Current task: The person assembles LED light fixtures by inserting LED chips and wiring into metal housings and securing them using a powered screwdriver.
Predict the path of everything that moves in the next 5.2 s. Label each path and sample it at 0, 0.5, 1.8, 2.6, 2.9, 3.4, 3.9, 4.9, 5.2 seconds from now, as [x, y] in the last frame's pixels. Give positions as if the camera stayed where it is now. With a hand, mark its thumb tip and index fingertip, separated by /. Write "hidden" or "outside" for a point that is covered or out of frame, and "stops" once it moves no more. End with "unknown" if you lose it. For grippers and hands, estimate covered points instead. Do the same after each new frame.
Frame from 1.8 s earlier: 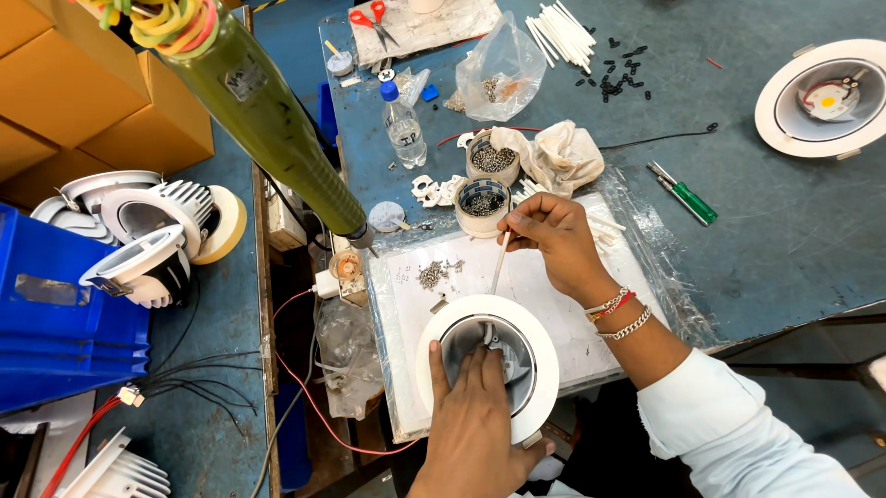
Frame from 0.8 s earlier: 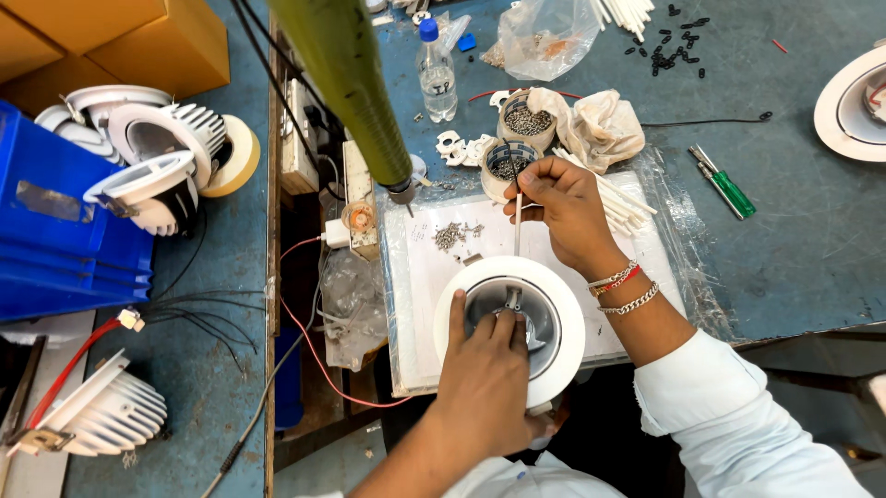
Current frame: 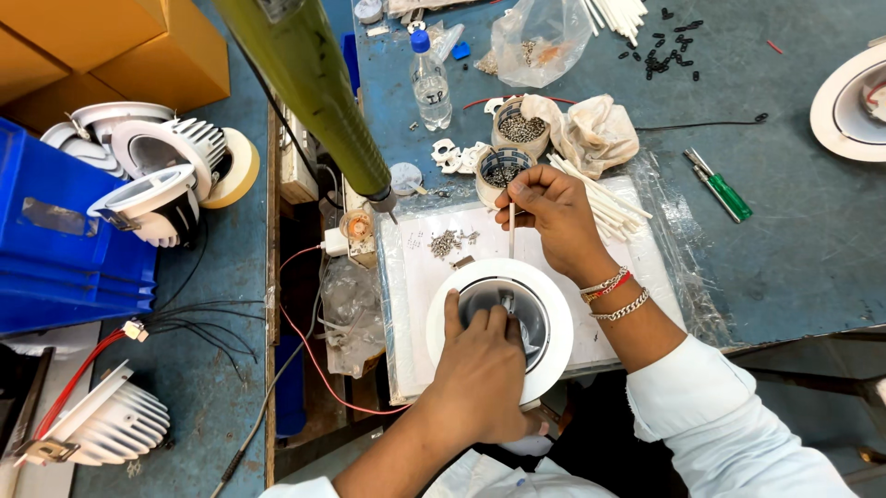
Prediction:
white downlight housing with LED chip: [500, 332] [503, 337] [503, 345] [509, 349] [507, 348] [491, 340] [495, 334] [499, 338] [499, 340]
white wire sleeve: [512, 230] [521, 231] [502, 239] [489, 240] [491, 241] [464, 233] stops
left hand: [537, 436]/[499, 329] [532, 426]/[504, 332] [554, 420]/[511, 336] [485, 359]/[446, 296] [462, 324]/[445, 291] [449, 322]/[434, 295] [570, 431]/[498, 334] [541, 401]/[508, 338] [558, 412]/[514, 330]
right hand: [516, 185]/[512, 190] [534, 178]/[526, 186] [502, 287]/[494, 270] [517, 313]/[492, 274] [572, 254]/[557, 238] [559, 249]/[550, 244] [455, 188]/[453, 192] [483, 214]/[481, 212] [495, 218]/[497, 218]

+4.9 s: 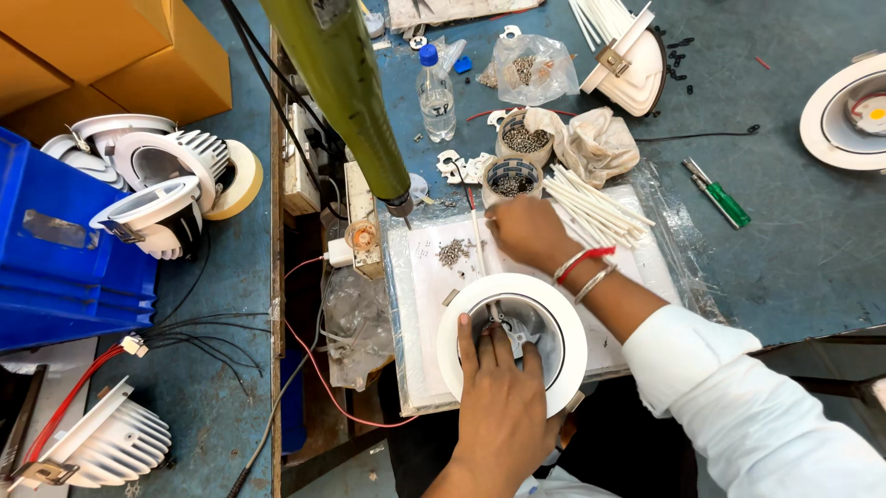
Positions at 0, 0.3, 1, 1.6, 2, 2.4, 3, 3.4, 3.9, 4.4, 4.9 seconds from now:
left hand: [555, 408]/[521, 345] [573, 418]/[527, 337] [513, 392]/[486, 357] [514, 351]/[498, 320] [506, 331]/[495, 316] [507, 334]/[501, 322] [489, 324]/[490, 317] [485, 321]/[477, 301] [465, 315]/[453, 242] [492, 304]/[471, 253] [487, 300]/[473, 256]
right hand: [490, 222]/[487, 220] [501, 226]/[503, 227] [447, 204]/[449, 202] [553, 289]/[543, 290] [518, 316]/[500, 323] [521, 321]/[506, 318] [513, 323]/[501, 311] [511, 322]/[495, 307] [499, 314]/[492, 311] stops

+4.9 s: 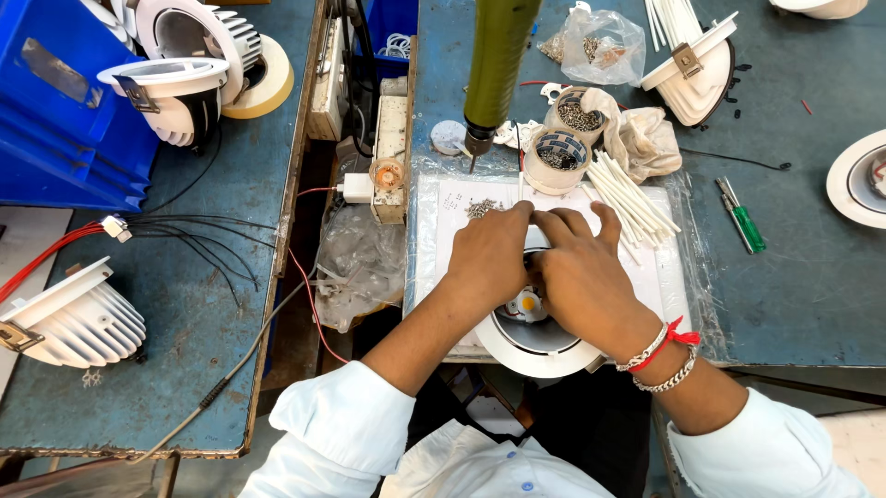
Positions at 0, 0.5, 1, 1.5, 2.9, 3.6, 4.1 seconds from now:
green powered screwdriver: [498, 66] [498, 66] [498, 66] [649, 28] [643, 176] [644, 192] [665, 182]
left hand: [526, 267]/[523, 220] [525, 265]/[525, 221] [509, 259]/[523, 222] [506, 266]/[528, 215] [514, 261]/[529, 233] [515, 260]/[528, 238] [511, 265]/[534, 223]
right hand: [546, 284]/[534, 277] [541, 278]/[531, 272] [559, 199]/[556, 146] outside [713, 211]/[586, 143] [698, 240]/[578, 165] [732, 220]/[600, 156]

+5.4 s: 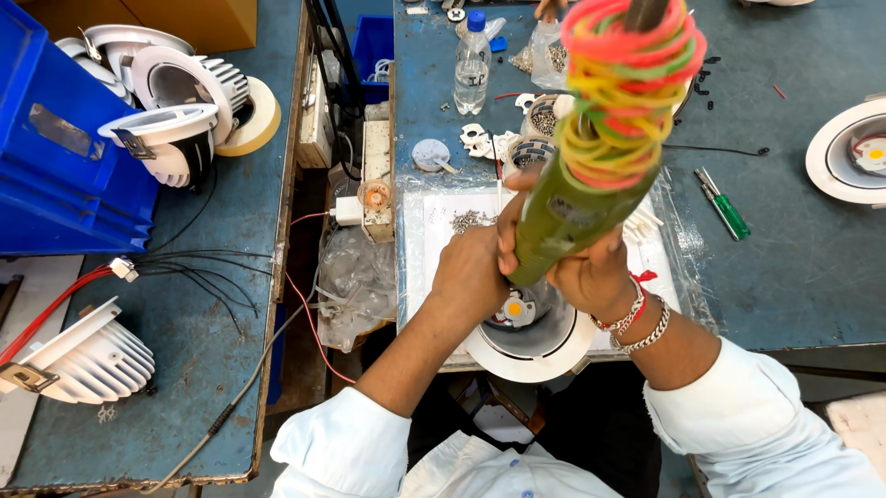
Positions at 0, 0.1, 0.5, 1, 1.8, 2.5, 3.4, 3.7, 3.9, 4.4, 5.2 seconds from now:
white downlight housing with LED chip: [529, 314] [530, 313] [524, 309] [526, 307] [525, 306] [530, 304] [518, 302] [521, 313] [515, 320] [684, 268] [878, 201]
green powered screwdriver: [574, 208] [579, 207] [618, 206] [592, 208] [589, 219] [607, 192] outside stops
left hand: [505, 273]/[508, 257] [505, 273]/[510, 257] [501, 274]/[512, 234] [498, 270]/[511, 238] [504, 259]/[509, 235] [504, 257]/[510, 236] [503, 264]/[505, 243] [519, 278]/[492, 231] [518, 273]/[487, 216] [502, 340]/[491, 266] [510, 332]/[485, 254]
right hand: [623, 235]/[514, 180] [627, 239]/[518, 179] [643, 250]/[553, 169] [640, 246]/[538, 172] [616, 259]/[530, 186] [645, 231]/[551, 164] [675, 167]/[696, 83] [582, 299]/[567, 274] [559, 325]/[544, 291] [729, 293]/[722, 263] outside

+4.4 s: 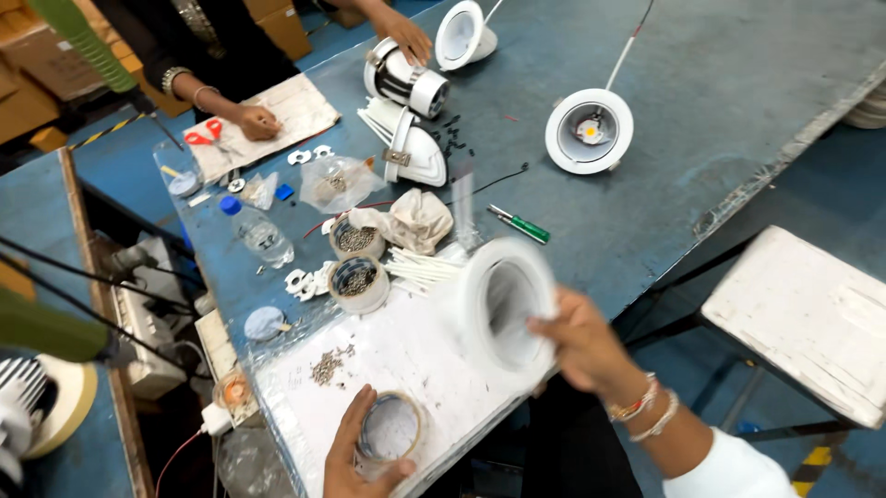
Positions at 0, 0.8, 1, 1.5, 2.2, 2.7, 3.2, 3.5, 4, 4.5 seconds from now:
white downlight housing with LED chip: [504, 310] [602, 174] stops
empty white downlight housing: [415, 152] [415, 152] [415, 152] [415, 152] [410, 158] [430, 150] [507, 209] [430, 364] [415, 396] [420, 396]
left hand: [411, 466]/[368, 399] [420, 445]/[361, 388] [422, 446]/[359, 393] [421, 458]/[359, 400] [425, 453]/[361, 392] [425, 454]/[358, 389] [427, 462]/[340, 393] [419, 462]/[335, 396] [409, 455]/[377, 420] [415, 458]/[379, 420]
right hand: [531, 322]/[518, 296] [619, 179]/[666, 143] [580, 304]/[569, 283] [455, 350]/[428, 341] [405, 198]/[373, 139] [437, 192]/[427, 165] [530, 245]/[528, 220] [456, 411]/[443, 375] [445, 425]/[424, 401] [440, 459]/[378, 363]

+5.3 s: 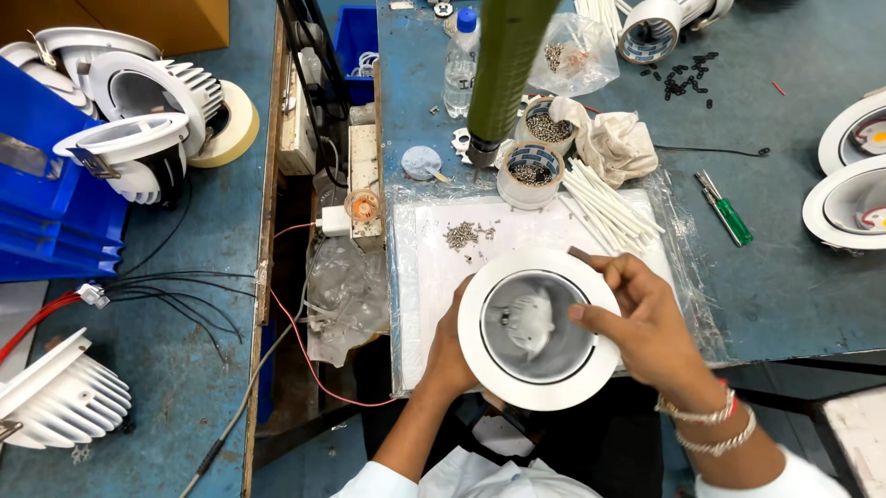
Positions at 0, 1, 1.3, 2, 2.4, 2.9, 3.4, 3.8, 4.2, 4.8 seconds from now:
empty white downlight housing: [539, 329] [527, 320] [523, 325] [523, 324] [523, 321] [524, 319] [520, 324] [520, 322] [524, 319] [531, 322]
left hand: [524, 358]/[482, 277] [514, 348]/[480, 294] [507, 357]/[481, 301] [510, 358]/[487, 301] [511, 361]/[481, 300] [515, 347]/[486, 294] [512, 344]/[483, 288] [515, 348]/[484, 287] [515, 350]/[486, 287] [500, 318]/[484, 263]
right hand: [570, 313]/[601, 291] [524, 390]/[554, 332] [526, 390]/[559, 345] [526, 395]/[559, 350] [529, 394]/[561, 349] [577, 328]/[598, 264] [502, 292]/[469, 232] [497, 297]/[462, 238] [519, 286]/[470, 247] [511, 245]/[494, 192]

